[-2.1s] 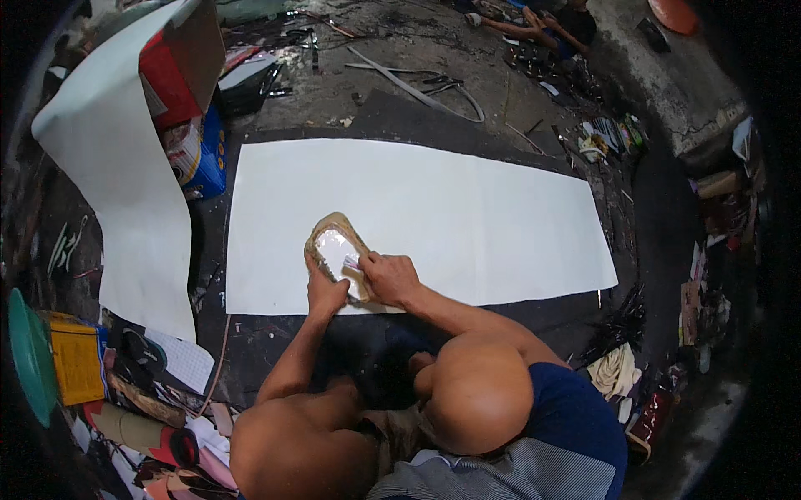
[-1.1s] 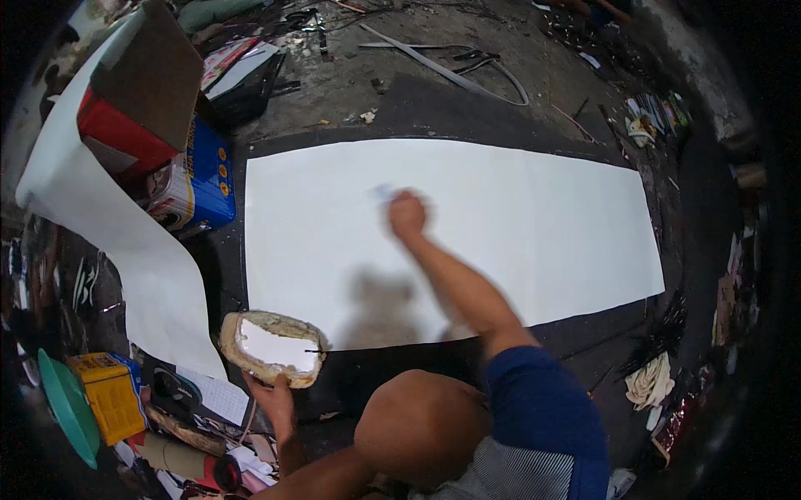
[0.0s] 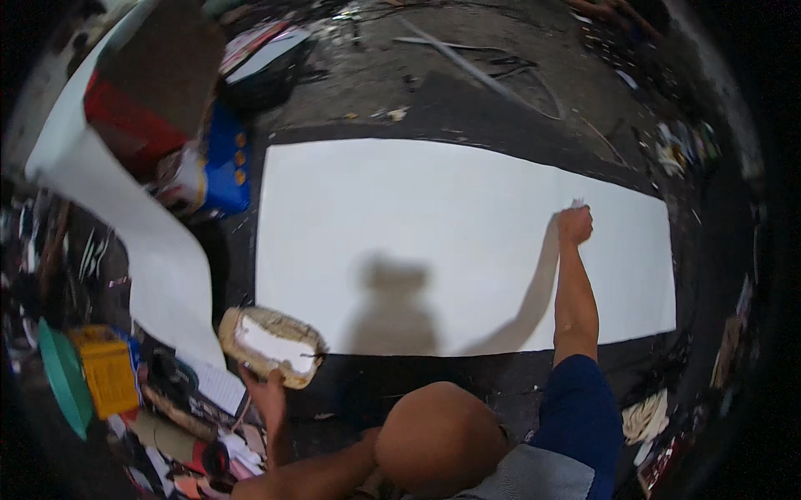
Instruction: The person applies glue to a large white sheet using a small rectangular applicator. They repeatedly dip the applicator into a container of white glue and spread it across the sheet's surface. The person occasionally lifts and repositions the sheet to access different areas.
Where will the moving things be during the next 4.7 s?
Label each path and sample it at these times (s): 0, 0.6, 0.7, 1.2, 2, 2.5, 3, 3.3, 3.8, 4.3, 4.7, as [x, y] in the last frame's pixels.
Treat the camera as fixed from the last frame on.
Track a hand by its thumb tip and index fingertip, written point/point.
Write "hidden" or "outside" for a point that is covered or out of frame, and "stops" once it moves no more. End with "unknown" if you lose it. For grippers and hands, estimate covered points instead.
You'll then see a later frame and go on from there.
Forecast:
crusty glue container: [272, 346] [277, 346] [276, 348] [279, 348] [278, 350] [275, 346] [273, 341] [253, 346] [247, 346] [231, 363] [243, 350]
small rectangular glue applicator: [577, 205] [280, 271] [287, 239] [264, 252] [320, 143] [315, 181] [575, 199] [422, 171] [554, 216] [544, 226] [538, 254]
left hand: [275, 372]/[243, 359] [287, 371]/[248, 359] [288, 371]/[248, 359] [289, 371]/[249, 359] [286, 372]/[247, 361] [281, 375]/[247, 361] [275, 370]/[243, 354] [257, 382]/[231, 364] [242, 384]/[231, 365] [225, 398]/[214, 375] [233, 389]/[214, 360]
right hand: [568, 209]/[572, 209] [295, 263]/[292, 260] [299, 226]/[298, 224] [288, 237]/[282, 232] [323, 155]/[326, 148] [328, 196]/[329, 194] [561, 209]/[564, 203] [441, 184]/[440, 184] [552, 233]/[550, 231] [549, 233]/[551, 235] [545, 261]/[546, 262]

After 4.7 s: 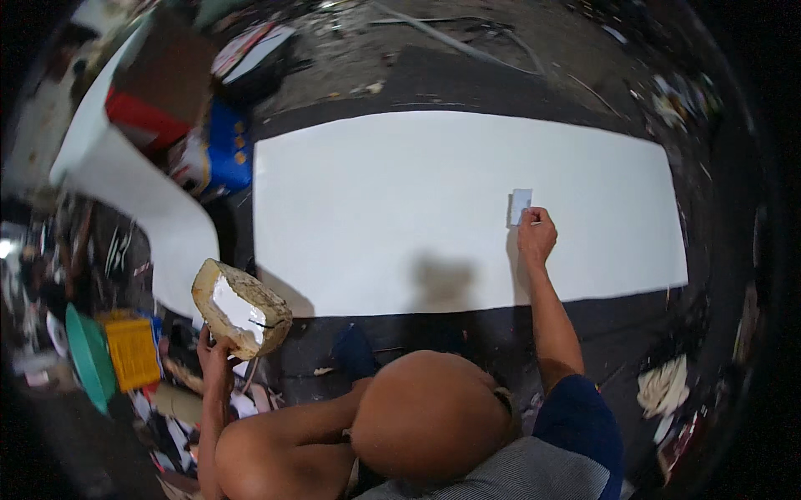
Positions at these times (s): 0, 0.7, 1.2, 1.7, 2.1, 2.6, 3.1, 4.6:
crusty glue container: [242, 309] [550, 197] [585, 220] stops
small rectangular glue applicator: [521, 206] [600, 218] [589, 213] [595, 215] [602, 216] [341, 283] [557, 291] [269, 303]
large flat white sheet: [463, 211] [463, 211] [463, 211] [463, 211] [463, 211] [401, 219] [441, 217] [354, 225]
left hand: [231, 342]/[217, 320] [532, 208]/[524, 167] [574, 237]/[553, 192] [217, 303]/[218, 287] [258, 320]/[254, 313] [272, 301]/[271, 296] [266, 307]/[262, 301] [272, 315]/[272, 309]
right hand: [529, 212]/[531, 215] [604, 231]/[606, 231] [591, 228]/[592, 229] [602, 223]/[604, 220] [607, 221]/[611, 220] [348, 285]/[349, 285] [552, 297]/[556, 300] [280, 296]/[276, 291]

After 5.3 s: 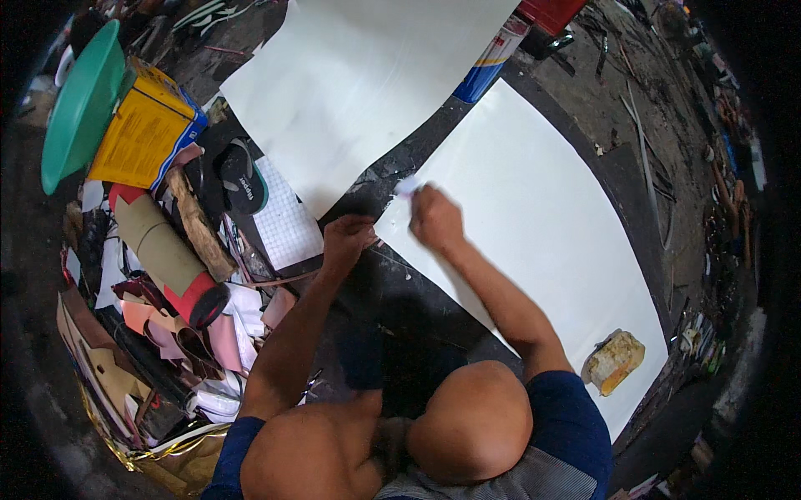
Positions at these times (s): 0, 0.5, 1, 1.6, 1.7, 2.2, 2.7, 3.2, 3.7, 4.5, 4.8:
small rectangular glue applicator: [407, 187] [407, 226] [541, 347] [565, 390] [566, 388] [386, 217] [622, 338] [619, 359] [620, 363] [592, 282] [429, 209]
large flat white sheet: [526, 237] [528, 246] [529, 259] [534, 267] [533, 265] [527, 251] [532, 266] [535, 275] [529, 255] [534, 267] [528, 261]
left hand: [367, 228]/[369, 223] [371, 231]/[372, 224] [367, 233]/[362, 208] [365, 213]/[359, 192] [363, 214]/[358, 194] [370, 218]/[362, 200] [355, 212]/[349, 196] [358, 214]/[355, 201] [362, 218]/[358, 204] stops
right hand: [418, 206]/[419, 199] [423, 244]/[425, 238] [527, 351]/[529, 352] [557, 389]/[555, 391] [559, 387]/[559, 390] [402, 241]/[406, 236] [615, 343]/[614, 346] [611, 369]/[610, 369] [617, 371]/[618, 373] [580, 289]/[578, 290] [433, 229]/[436, 223]

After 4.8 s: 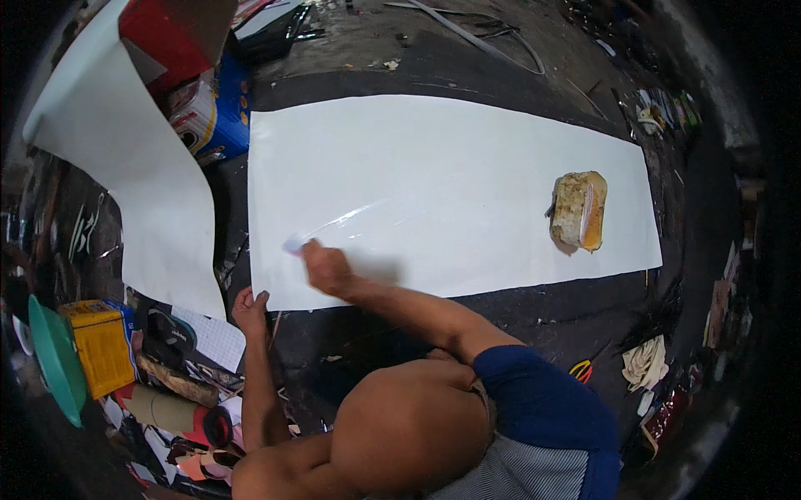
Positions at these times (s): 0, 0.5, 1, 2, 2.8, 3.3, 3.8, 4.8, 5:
small rectangular glue applicator: [293, 246] [502, 136] [317, 287] [377, 166] [355, 99] [268, 157] [267, 144] [291, 281] [475, 202]
large flat white sheet: [441, 197] [412, 195] [418, 193] [409, 198] [396, 198] [403, 197] [396, 195] [443, 203] [447, 207]
left hand: [266, 293]/[256, 286] [266, 298]/[256, 291] [273, 293]/[263, 286] [272, 299]/[262, 293] [272, 300]/[264, 294] [280, 293]/[270, 284] [271, 303]/[266, 296] [249, 303]/[240, 296] [255, 301]/[247, 295]
right hand: [309, 257]/[308, 251] [491, 146]/[495, 139] [333, 274]/[328, 271] [389, 171]/[388, 171] [355, 113]/[353, 114] [280, 159]/[284, 159] [273, 147]/[280, 149] [311, 286]/[310, 280] [474, 218]/[476, 213]

